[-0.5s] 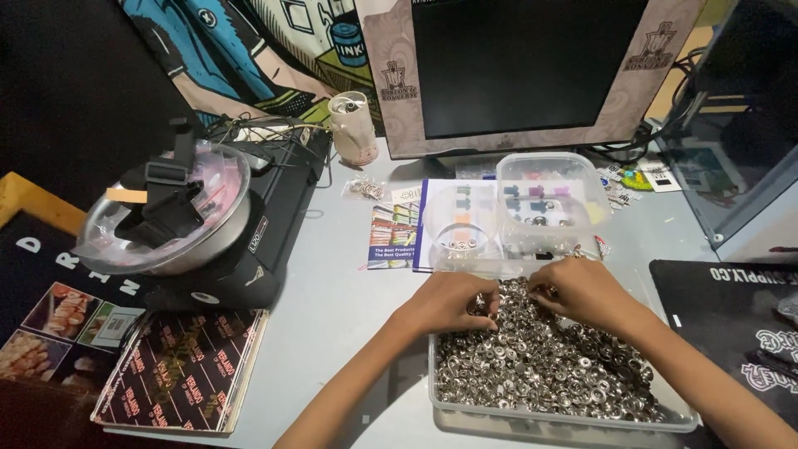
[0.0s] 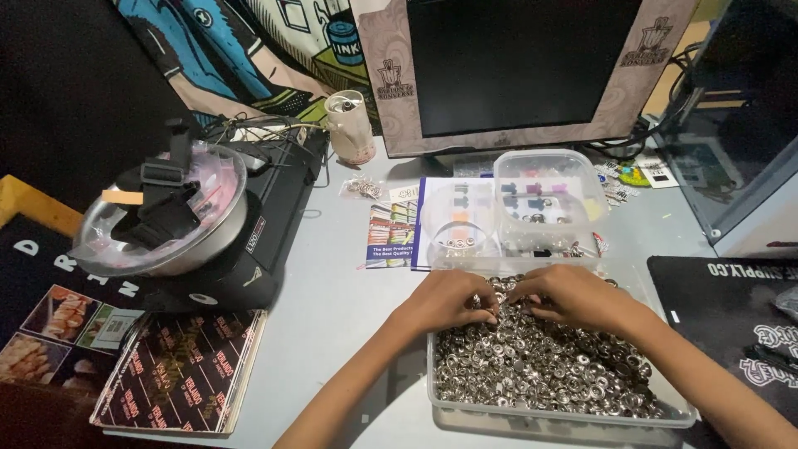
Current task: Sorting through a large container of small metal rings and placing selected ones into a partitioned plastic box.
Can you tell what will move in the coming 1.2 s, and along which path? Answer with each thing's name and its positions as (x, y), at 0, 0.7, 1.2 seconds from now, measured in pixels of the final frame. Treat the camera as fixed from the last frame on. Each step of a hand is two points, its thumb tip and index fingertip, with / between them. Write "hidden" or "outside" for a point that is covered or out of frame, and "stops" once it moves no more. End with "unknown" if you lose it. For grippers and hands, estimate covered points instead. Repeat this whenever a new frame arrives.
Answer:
right hand: (530, 309)/(507, 297) (514, 297)/(499, 283) (510, 305)/(506, 304)

